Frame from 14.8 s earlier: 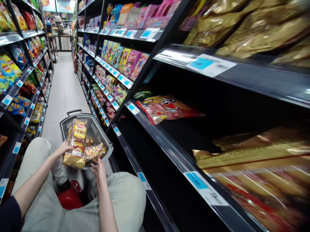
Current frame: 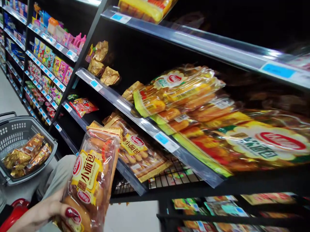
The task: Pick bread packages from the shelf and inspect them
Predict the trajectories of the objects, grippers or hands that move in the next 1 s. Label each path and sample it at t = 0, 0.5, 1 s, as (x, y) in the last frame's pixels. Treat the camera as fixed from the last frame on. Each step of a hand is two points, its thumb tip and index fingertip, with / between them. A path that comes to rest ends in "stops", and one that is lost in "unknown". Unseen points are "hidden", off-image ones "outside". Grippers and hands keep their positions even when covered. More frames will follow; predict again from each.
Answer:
gold-edged clear bag of mini bread: (90, 179) (77, 179) (79, 177)
left hand: (70, 209)/(85, 182) (53, 189)/(60, 174) (44, 174)/(54, 157)

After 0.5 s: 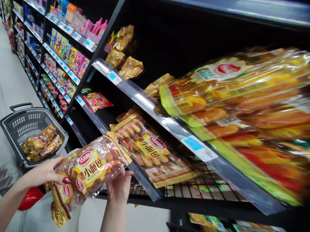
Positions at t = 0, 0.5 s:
left hand: (65, 178)/(71, 165) (57, 163)/(66, 148)
right hand: (129, 167)/(116, 154) (116, 160)/(117, 157)

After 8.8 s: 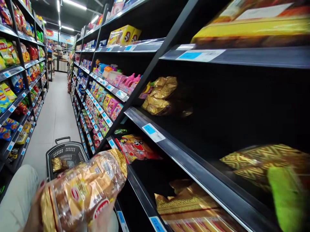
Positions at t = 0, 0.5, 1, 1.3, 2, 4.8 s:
gold-edged clear bag of mini bread: (83, 193) (81, 185) (79, 179) (83, 180) (88, 180) (80, 184)

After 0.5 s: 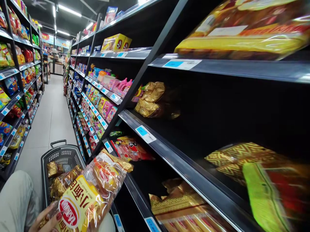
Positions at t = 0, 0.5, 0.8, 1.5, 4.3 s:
gold-edged clear bag of mini bread: (77, 189) (74, 183) (79, 184) (84, 184) (76, 188)

